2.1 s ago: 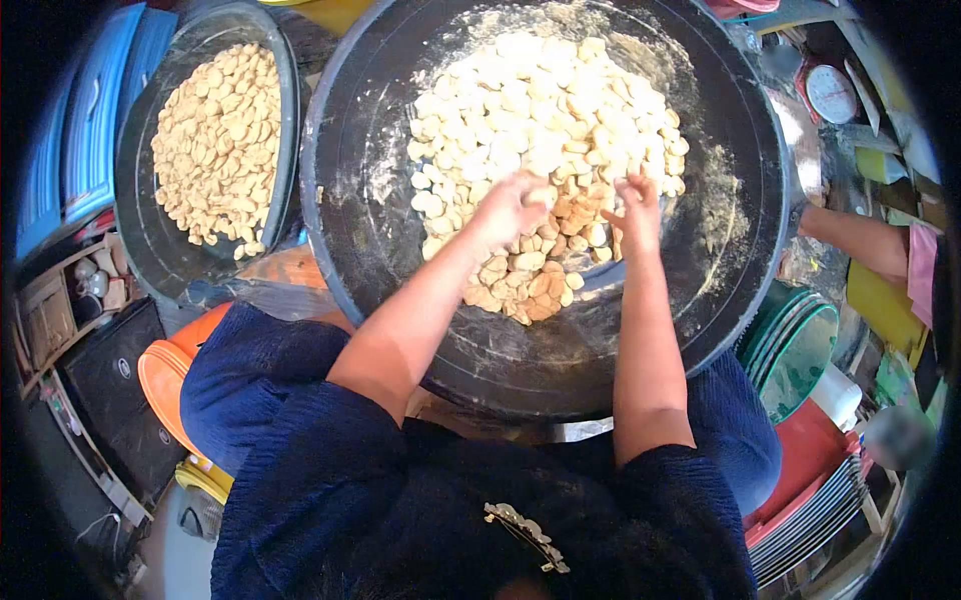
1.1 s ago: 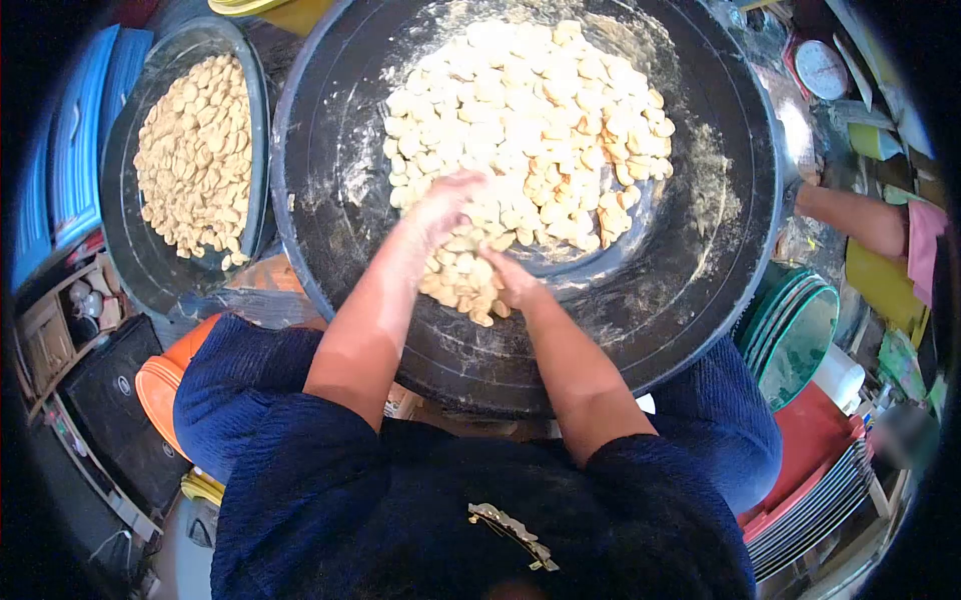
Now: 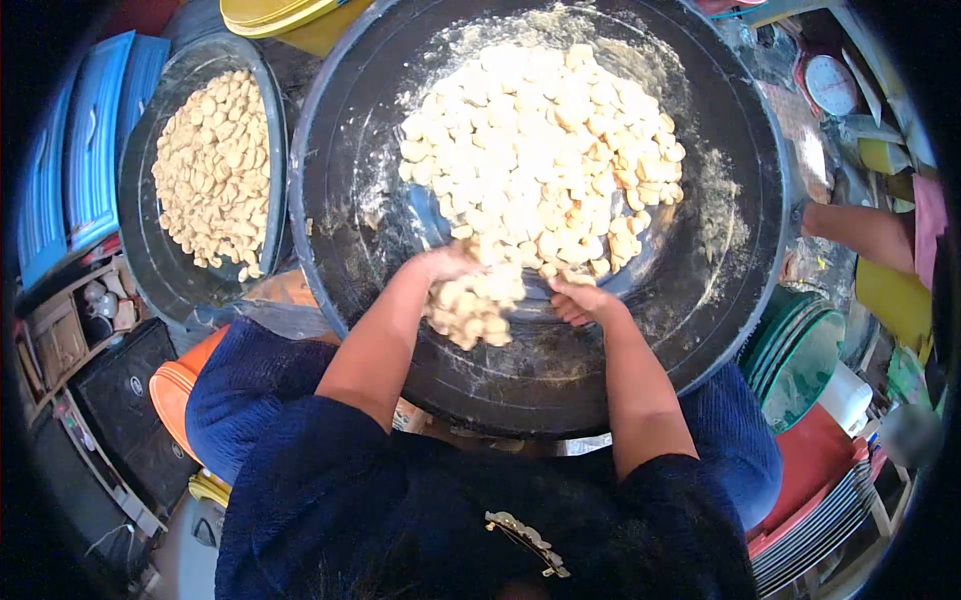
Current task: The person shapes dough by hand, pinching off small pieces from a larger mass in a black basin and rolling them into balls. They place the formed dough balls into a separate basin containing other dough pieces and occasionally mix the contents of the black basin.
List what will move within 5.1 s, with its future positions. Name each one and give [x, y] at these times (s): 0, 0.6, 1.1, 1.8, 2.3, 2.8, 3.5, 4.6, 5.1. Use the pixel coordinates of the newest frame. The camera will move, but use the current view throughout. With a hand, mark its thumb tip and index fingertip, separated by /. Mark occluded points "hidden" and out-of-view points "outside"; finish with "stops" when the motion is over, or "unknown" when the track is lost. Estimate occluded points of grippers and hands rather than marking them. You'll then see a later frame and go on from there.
handful of dough pieces: hidden hidden hidden hidden [485, 298] [492, 311] [488, 328] [157, 246] hidden
left hand: [481, 249]/[468, 243] [476, 271]/[479, 268] [489, 247]/[480, 207] [459, 237]/[446, 230] [480, 231]/[483, 257] [480, 274]/[474, 271] [490, 287]/[477, 270] [124, 237]/[126, 197] [305, 137]/[309, 121]
right hand: [543, 271]/[537, 294] [452, 163]/[465, 122] [559, 296]/[565, 290] [556, 268]/[553, 286] [550, 266]/[542, 288] [543, 272]/[544, 284] [513, 286]/[502, 295] [108, 178]/[116, 205] [454, 209]/[472, 162]

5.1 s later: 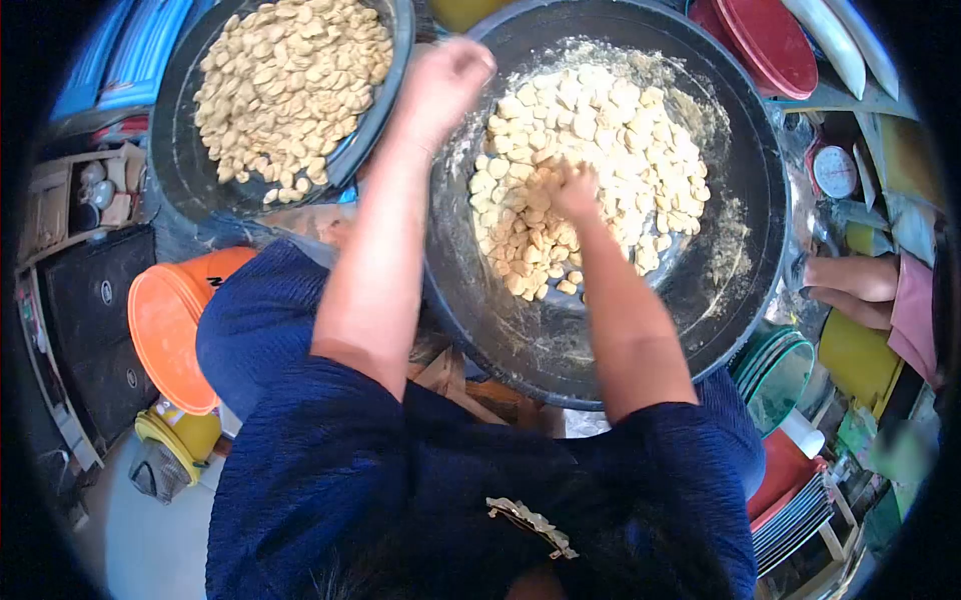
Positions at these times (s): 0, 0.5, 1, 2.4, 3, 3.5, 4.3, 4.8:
heap of floured dough pieces: [586, 172] [607, 167] [607, 167] [607, 167] [607, 167] [607, 167] [607, 167] [595, 187]
handful of dough pieces: hidden [525, 263] [558, 282] [671, 358] [643, 342] [642, 333] [654, 289] hidden
left hand: [483, 65]/[481, 55] [517, 204]/[506, 207] [582, 262]/[586, 260] [672, 356]/[687, 309] [647, 356]/[683, 285] [650, 303]/[665, 278] [648, 277]/[652, 263] [509, 149]/[501, 137]
right hand: [534, 184]/[556, 151] [558, 245]/[546, 254] [608, 277]/[607, 251] [719, 342]/[734, 316] [687, 341]/[696, 306] [664, 346]/[684, 307] [663, 292]/[666, 258] [663, 256]/[671, 261]

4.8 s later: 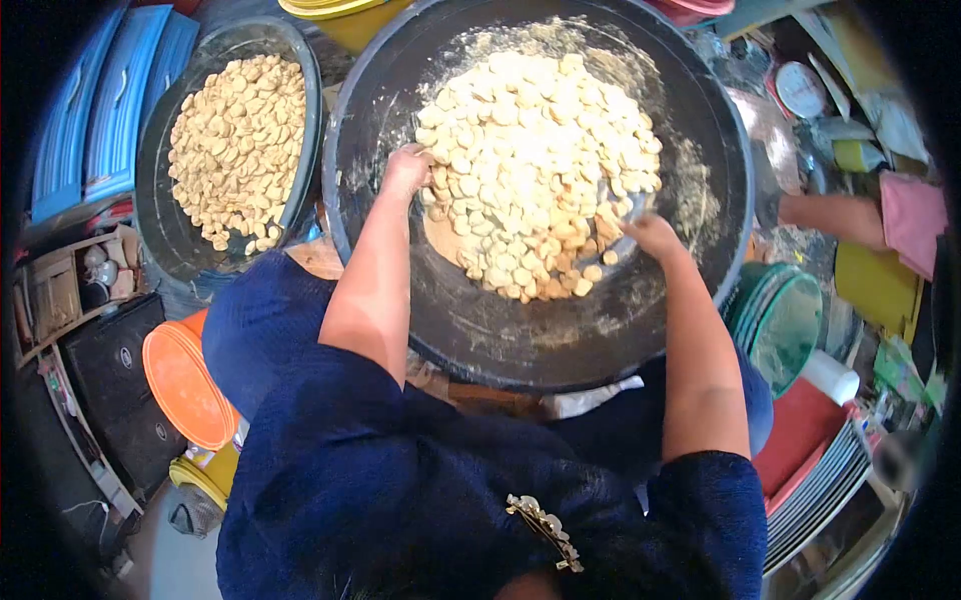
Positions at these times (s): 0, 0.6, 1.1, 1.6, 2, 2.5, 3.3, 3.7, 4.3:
heap of floured dough pieces: [533, 168] [537, 146] [535, 148] [529, 164] [532, 155] [533, 151] [530, 160] [531, 166] [532, 143]
left hand: [432, 155]/[426, 147] [444, 176]/[426, 158] [458, 181]/[443, 180] [458, 230]/[455, 207] [442, 184]/[436, 181] [466, 232]/[454, 239] [477, 264]/[482, 249] [445, 213]/[437, 208] [477, 185]/[493, 196]
right hand: [616, 219]/[632, 223] [461, 197]/[446, 199] [458, 212]/[460, 183] [599, 230]/[605, 245] [507, 239]/[498, 248] [525, 229]/[516, 249] [515, 299]/[517, 276] [580, 260]/[598, 259] [499, 209]/[490, 193]

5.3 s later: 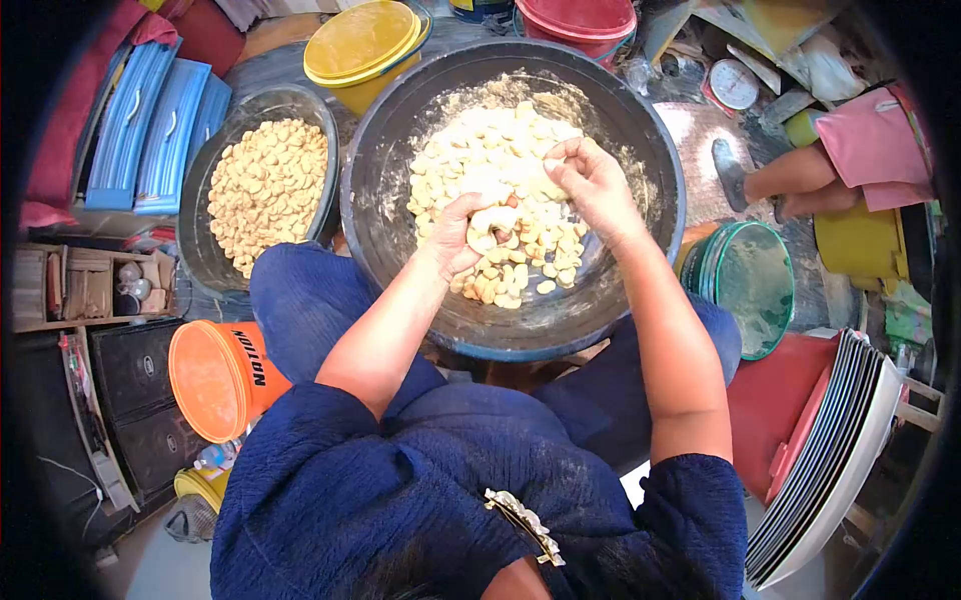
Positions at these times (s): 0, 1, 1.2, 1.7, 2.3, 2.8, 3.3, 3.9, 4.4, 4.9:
handful of dough pieces: [491, 226] [507, 220] [501, 226] [489, 219] [488, 224] [480, 242] [463, 225] hidden hidden hidden
left hand: [488, 188]/[510, 182] [497, 185]/[519, 180] [491, 188]/[519, 184] [492, 201]/[516, 172] [491, 220]/[520, 177] [472, 178]/[504, 178] [467, 224]/[470, 213] [433, 189]/[424, 178] [444, 175]/[432, 162] [439, 197]/[430, 182]
right hand: [546, 172]/[549, 162] [540, 184]/[535, 162] [554, 167]/[551, 150] [553, 169]/[550, 164] [553, 159]/[546, 148] [509, 208]/[515, 186] [522, 196]/[520, 187] [530, 255]/[541, 296] [573, 226]/[594, 228] [431, 265]/[436, 254]

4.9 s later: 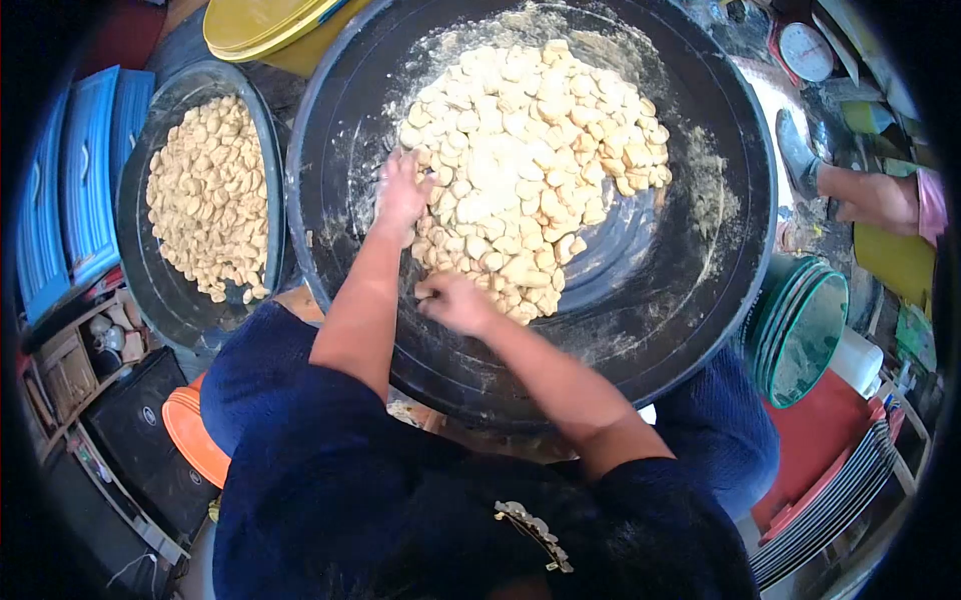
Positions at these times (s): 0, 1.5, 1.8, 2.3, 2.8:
heap of floured dough pieces: [522, 168] [555, 197] [548, 178] [577, 219] [577, 219]
handful of dough pieces: hidden hidden hidden [549, 282] [523, 467]
left hand: [438, 186]/[422, 161] [505, 294]/[511, 278] [508, 231]/[512, 183] [526, 281]/[557, 227] [502, 465]/[537, 405]
right hand: [437, 300]/[441, 276] [653, 426]/[654, 373] [674, 415]/[678, 352] [677, 404]/[690, 334] [649, 420]/[657, 384]

